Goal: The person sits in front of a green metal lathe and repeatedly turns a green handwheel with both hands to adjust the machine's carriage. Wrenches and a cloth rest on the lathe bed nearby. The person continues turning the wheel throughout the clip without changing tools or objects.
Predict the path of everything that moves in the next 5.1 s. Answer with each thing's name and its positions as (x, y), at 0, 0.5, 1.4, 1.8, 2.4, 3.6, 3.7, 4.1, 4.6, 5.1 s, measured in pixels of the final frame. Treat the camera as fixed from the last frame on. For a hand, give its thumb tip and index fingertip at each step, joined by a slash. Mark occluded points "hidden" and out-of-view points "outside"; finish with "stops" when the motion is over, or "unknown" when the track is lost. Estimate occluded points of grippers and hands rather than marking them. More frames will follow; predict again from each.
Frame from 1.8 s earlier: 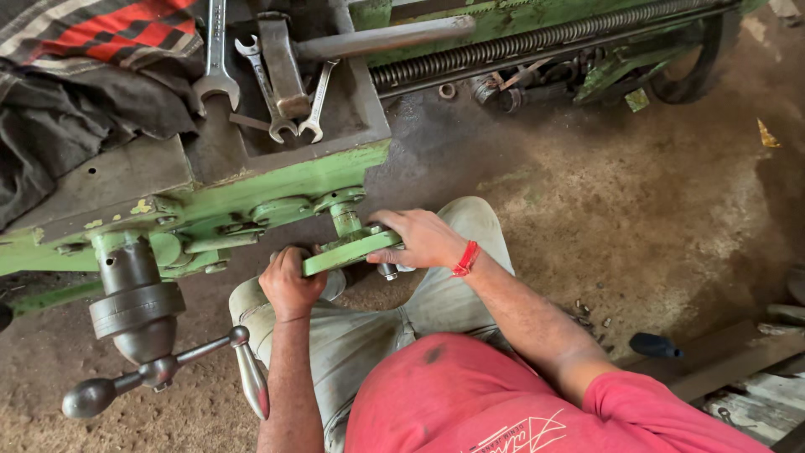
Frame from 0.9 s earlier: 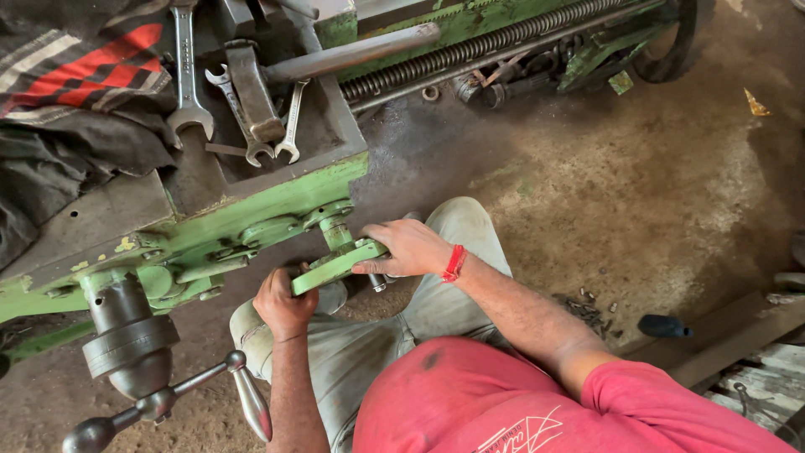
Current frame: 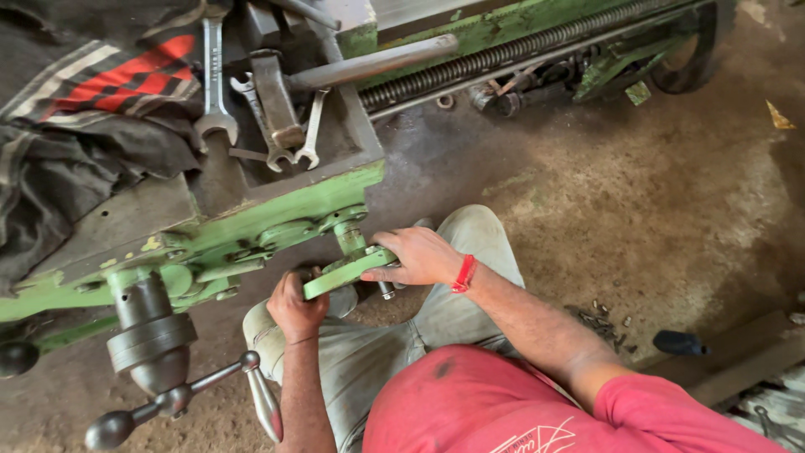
right hand: (368, 280)/(379, 246) (378, 272)/(385, 238) (374, 276)/(386, 241) (372, 276)/(386, 241) (367, 279)/(379, 245) (358, 281)/(373, 247) (358, 281)/(373, 247) (356, 281)/(371, 248) stops

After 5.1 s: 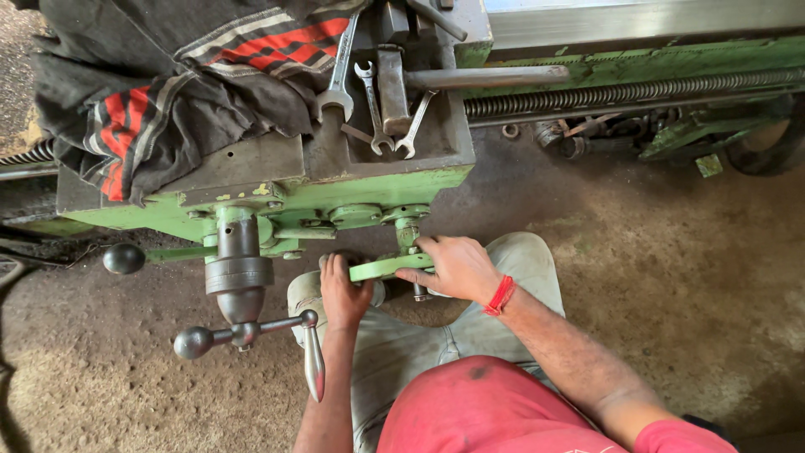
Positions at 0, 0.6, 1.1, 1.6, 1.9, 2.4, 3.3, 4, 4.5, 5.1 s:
green handwheel: (396, 267) (402, 264) (414, 263) (413, 264) (413, 264) (411, 264) stops
left hand: (370, 268)/(353, 262) (392, 271)/(381, 257) (391, 266)/(375, 261) (388, 266)/(371, 264) (387, 266)/(371, 263) (387, 262)/(369, 265) (384, 261)/(367, 265) (381, 262)/(364, 267) (382, 263)/(362, 268) (378, 257)/(361, 269)
right hand: (400, 276)/(419, 246) (396, 276)/(420, 251) (430, 275)/(437, 246) (429, 275)/(442, 250) (426, 276)/(446, 251) (423, 277)/(445, 256) (419, 276)/(443, 255) (416, 276)/(443, 255) stops

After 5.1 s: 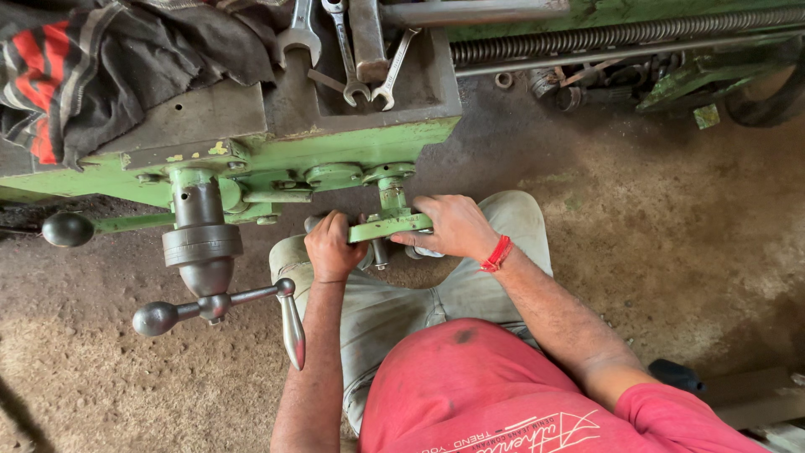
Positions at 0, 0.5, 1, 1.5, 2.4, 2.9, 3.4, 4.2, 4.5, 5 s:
green handwheel: (391, 226) (390, 227) (389, 228) (389, 227) (394, 227) (392, 227) (406, 221) (414, 215) (414, 213) (419, 211)
left hand: (362, 219)/(344, 233) (363, 224)/(344, 234) (360, 220)/(344, 233) (359, 219)/(342, 233) (359, 219)/(343, 231) (360, 238)/(333, 213) (391, 233)/(360, 203) (390, 229)/(361, 195) (390, 228)/(363, 194) (394, 226)/(369, 195)
right hand: (395, 240)/(427, 218) (393, 241)/(426, 219) (391, 242)/(424, 221) (388, 242)/(415, 217) (414, 238)/(424, 205) (412, 234)/(430, 202) (416, 230)/(435, 202) (431, 217)/(435, 190) (434, 215)/(444, 188) (439, 212)/(448, 188)

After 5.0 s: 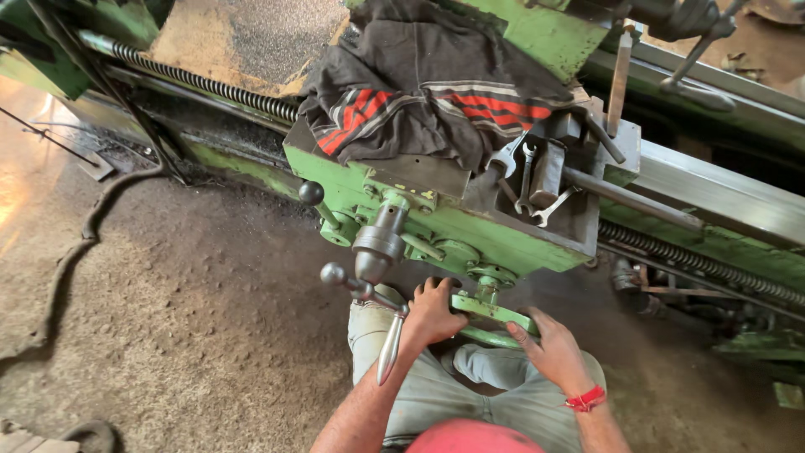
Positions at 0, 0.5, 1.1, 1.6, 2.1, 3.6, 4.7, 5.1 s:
green handwheel: (492, 318) (499, 321) (501, 320) (493, 320) (477, 319) (469, 315) stops
left hand: (465, 319)/(455, 283) (473, 317)/(460, 282) (473, 318)/(462, 287) (471, 319)/(459, 286) (453, 319)/(447, 287) (438, 311)/(427, 266) (415, 305)/(409, 282) (420, 304)/(411, 283)
right hand: (512, 328)/(524, 314) (520, 327)/(539, 310) (521, 327)/(541, 312) (514, 328)/(535, 313) (495, 326)/(517, 309) (492, 324)/(507, 308) (490, 331)/(505, 309) (511, 339)/(520, 319)

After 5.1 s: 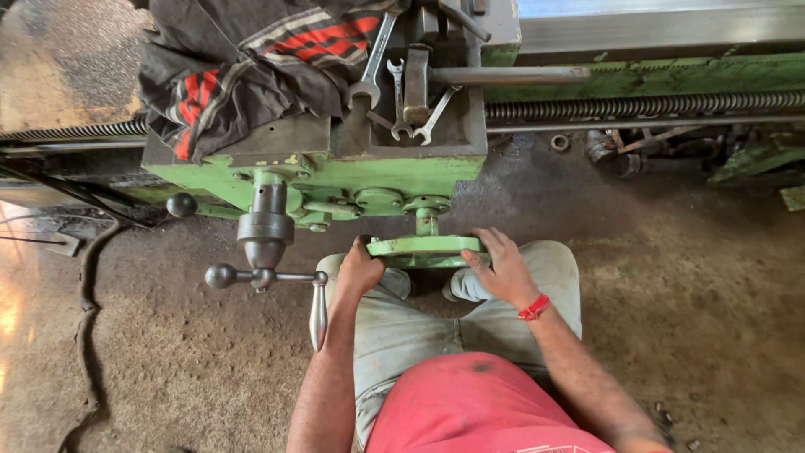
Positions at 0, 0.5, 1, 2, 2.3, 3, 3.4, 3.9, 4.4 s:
left hand: (382, 254)/(370, 238) (385, 256)/(373, 242) (384, 256)/(374, 241) (388, 251)/(378, 240) (388, 252)/(378, 240) (394, 247)/(385, 234) (397, 243)/(386, 234) (394, 246)/(384, 231) (392, 253)/(383, 236)
right hand: (463, 255)/(471, 233) (443, 255)/(460, 233) (442, 257)/(461, 239) (441, 253)/(460, 235) (440, 253)/(460, 237) (451, 246)/(470, 223) (452, 245)/(471, 223) (445, 246)/(464, 227) (437, 251)/(457, 230)

